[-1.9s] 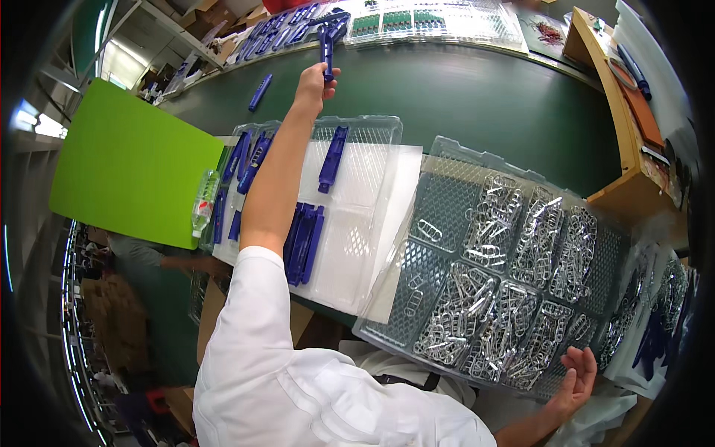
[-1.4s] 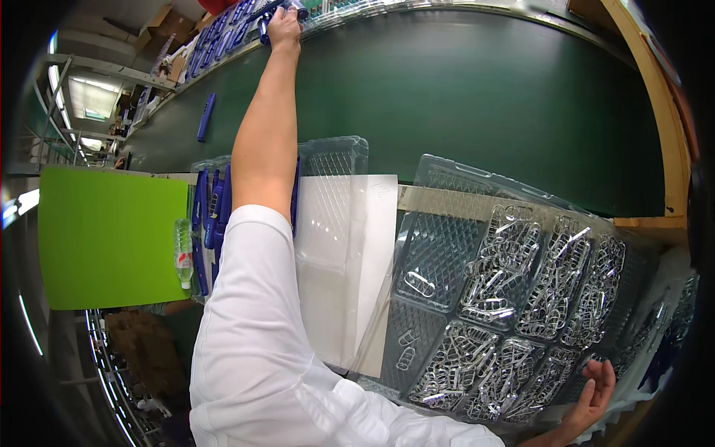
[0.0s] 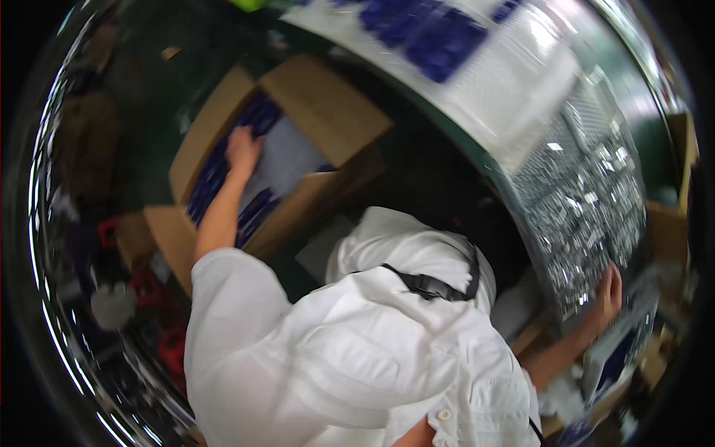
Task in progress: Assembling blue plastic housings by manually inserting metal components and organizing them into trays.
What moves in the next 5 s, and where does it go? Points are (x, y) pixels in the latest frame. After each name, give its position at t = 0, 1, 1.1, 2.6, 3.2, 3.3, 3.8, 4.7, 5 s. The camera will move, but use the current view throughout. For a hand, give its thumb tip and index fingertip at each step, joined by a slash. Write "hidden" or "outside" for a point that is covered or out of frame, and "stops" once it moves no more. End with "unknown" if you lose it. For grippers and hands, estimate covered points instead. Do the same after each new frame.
blue plastic housing: hidden (586, 278) (584, 280) (565, 272) (561, 274) (557, 276) (565, 247) (571, 203) (577, 195)
silver metal insert: hidden (596, 313) (596, 313) (567, 271) hidden hidden hidden (572, 205) (578, 196)
left hand: (258, 138)/(247, 129) (581, 276)/(579, 279) (577, 283)/(576, 284) (539, 269)/(556, 268) (552, 273)/(550, 276) (549, 273)/(548, 275) (553, 263)/(570, 239) (554, 219)/(577, 183) (560, 209)/(582, 173)
right hand: (611, 271)/(611, 262) (604, 318)/(607, 315) (604, 320)/(608, 317) (579, 272)/(591, 273) (567, 272)/(574, 268) (565, 272)/(572, 268) (576, 290)/(600, 285) (540, 282)/(549, 279) (537, 284)/(552, 279)

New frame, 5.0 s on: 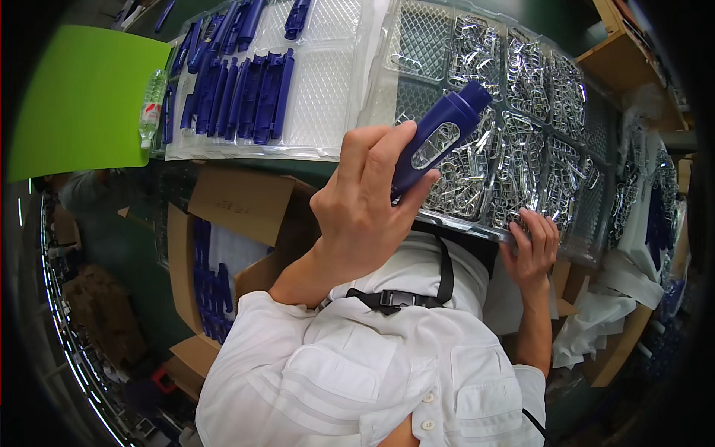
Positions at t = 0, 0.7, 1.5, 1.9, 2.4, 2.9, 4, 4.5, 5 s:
blue plastic housing: (433, 145) (429, 71) (397, 41) outside outside outside hidden hidden hidden
silver metal insert: (436, 145) (431, 68) (398, 39) outside outside hidden hidden hidden hidden
left hand: (432, 172)/(410, 124) (427, 101)/(408, 51) (393, 69)/(370, 20) outside outside outside (205, 264)/(200, 257) (204, 251)/(198, 242) (199, 255)/(190, 247)
right hand: (506, 237)/(517, 222) (529, 233)/(546, 210) (536, 224)/(546, 206) (541, 225)/(549, 210) (586, 186)/(586, 170) (553, 106)/(553, 92) (548, 135)/(548, 130) (551, 153)/(548, 146) (532, 165)/(533, 160)

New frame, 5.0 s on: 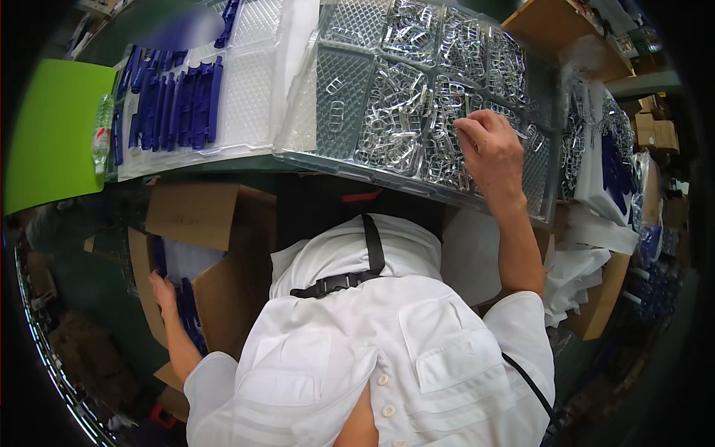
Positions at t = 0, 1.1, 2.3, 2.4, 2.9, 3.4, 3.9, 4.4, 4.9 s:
blue plastic housing: hidden (436, 105) (395, 155) (394, 157) (394, 162) (392, 176) (392, 157) outside hidden
silver metal insert: hidden (516, 142) (399, 149) (396, 152) (395, 163) (394, 169) (401, 148) outside hidden
left hand: (165, 276)/(155, 269) (426, 133)/(436, 111) (386, 179)/(398, 164) (383, 182)/(397, 169) (393, 169)/(398, 179) (391, 210)/(389, 148) (386, 200)/(370, 135) outside (104, 131)/(98, 124)
right hand: (464, 128)/(464, 123) (519, 145)/(531, 116) (415, 131)/(430, 113) (417, 133)/(431, 112) (404, 151)/(416, 137) (438, 170)/(423, 109) (432, 130)/(408, 83) (476, 131)/(480, 92) (507, 144)/(506, 118)

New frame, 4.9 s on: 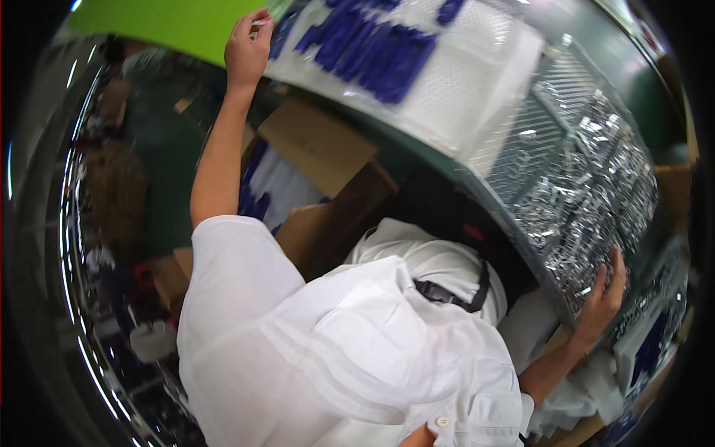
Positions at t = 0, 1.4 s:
left hand: (271, 24)/(267, 15) (576, 250)/(571, 239)
right hand: (605, 266)/(617, 245) (581, 273)/(594, 275)

